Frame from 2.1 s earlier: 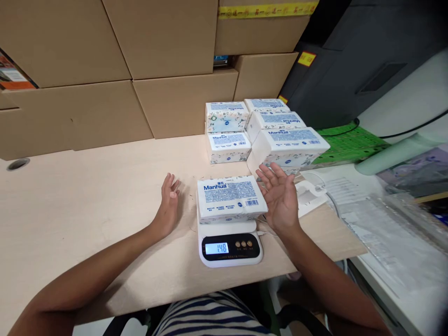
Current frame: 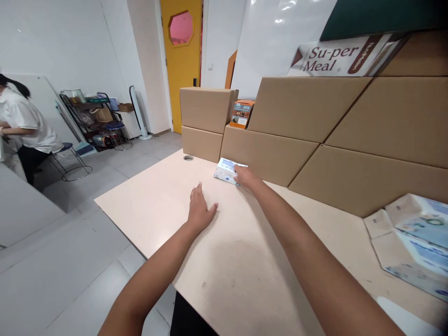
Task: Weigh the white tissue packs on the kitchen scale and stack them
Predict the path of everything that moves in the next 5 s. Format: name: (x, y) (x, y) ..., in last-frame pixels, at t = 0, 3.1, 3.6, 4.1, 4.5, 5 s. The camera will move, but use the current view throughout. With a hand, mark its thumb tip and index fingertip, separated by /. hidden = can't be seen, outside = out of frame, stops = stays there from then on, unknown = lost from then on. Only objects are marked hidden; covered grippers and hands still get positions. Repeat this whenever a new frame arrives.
white Manhua tissue pack: (230, 171) (228, 159) stops
white Manhua tissue pack: (417, 262) (417, 262) (417, 331) outside stops
left hand: (215, 204)/(201, 184) (328, 230)/(302, 208) unknown

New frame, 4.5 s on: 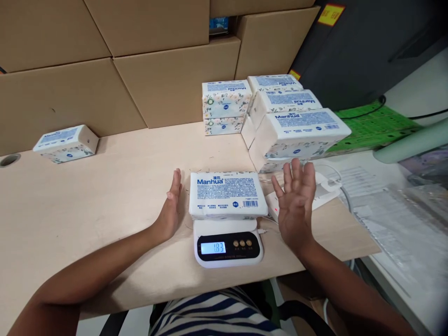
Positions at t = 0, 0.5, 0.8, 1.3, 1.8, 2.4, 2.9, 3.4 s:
white Manhua tissue pack: (227, 196) (227, 196) (227, 196) (127, 196) (57, 204) (35, 157) (56, 151) (46, 131)
right hand: (296, 199)/(308, 159) (291, 196)/(296, 162) (293, 187)/(287, 157) (124, 180)/(147, 150) (43, 217)/(42, 191) (43, 178)/(21, 158) (44, 160)/(41, 149) (172, 148)/(167, 131)

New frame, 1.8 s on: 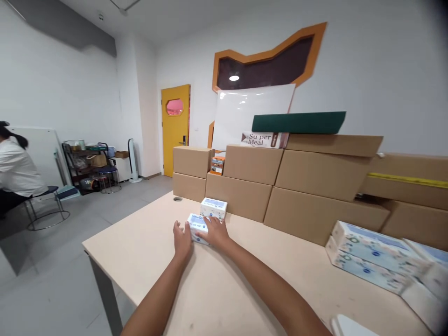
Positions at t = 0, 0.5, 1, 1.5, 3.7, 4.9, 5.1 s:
white Manhua tissue pack: (202, 229) (209, 198) (214, 199) (216, 188) stops
white Manhua tissue pack: (371, 248) (371, 248) (371, 248) (371, 248) (406, 319) outside outside
left hand: (185, 222)/(178, 218) (190, 228)/(186, 223) (189, 228)/(187, 224) (200, 223)/(196, 218) (377, 316)/(358, 271) (360, 309)/(340, 282) (355, 299)/(339, 278)
right hand: (198, 232)/(202, 217) (209, 211)/(207, 196) (215, 203)/(215, 197) (316, 248)/(308, 230) outside outside outside

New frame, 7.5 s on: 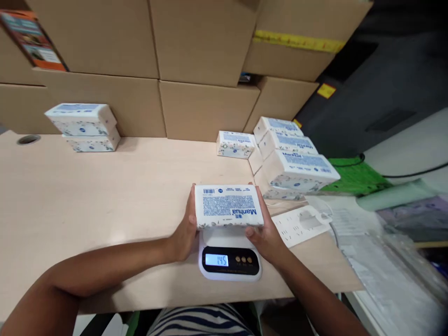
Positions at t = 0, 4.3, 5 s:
white Manhua tissue pack: (228, 206) (78, 157) (78, 157)
white Manhua tissue pack: (236, 145) (183, 141) (232, 202)

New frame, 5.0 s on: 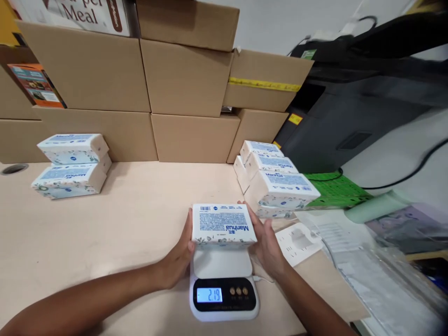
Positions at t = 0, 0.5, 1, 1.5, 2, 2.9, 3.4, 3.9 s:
white Manhua tissue pack: (223, 225) (226, 227) (226, 227) (226, 227) (226, 227) (60, 195) (53, 179) (54, 166)
right hand: (265, 214)/(241, 198) (263, 226)/(251, 205) (268, 225)/(255, 202) (274, 226)/(261, 201) (281, 221)/(272, 199) (42, 183)/(94, 146) (68, 183)/(66, 164) (105, 183)/(101, 153)

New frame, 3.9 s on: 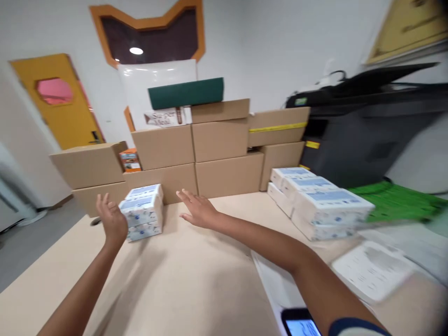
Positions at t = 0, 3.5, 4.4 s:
white Manhua tissue pack: (335, 207) (308, 251) (307, 252)
right hand: (181, 216)/(177, 193) (367, 260)/(321, 224) (386, 253)/(331, 219)

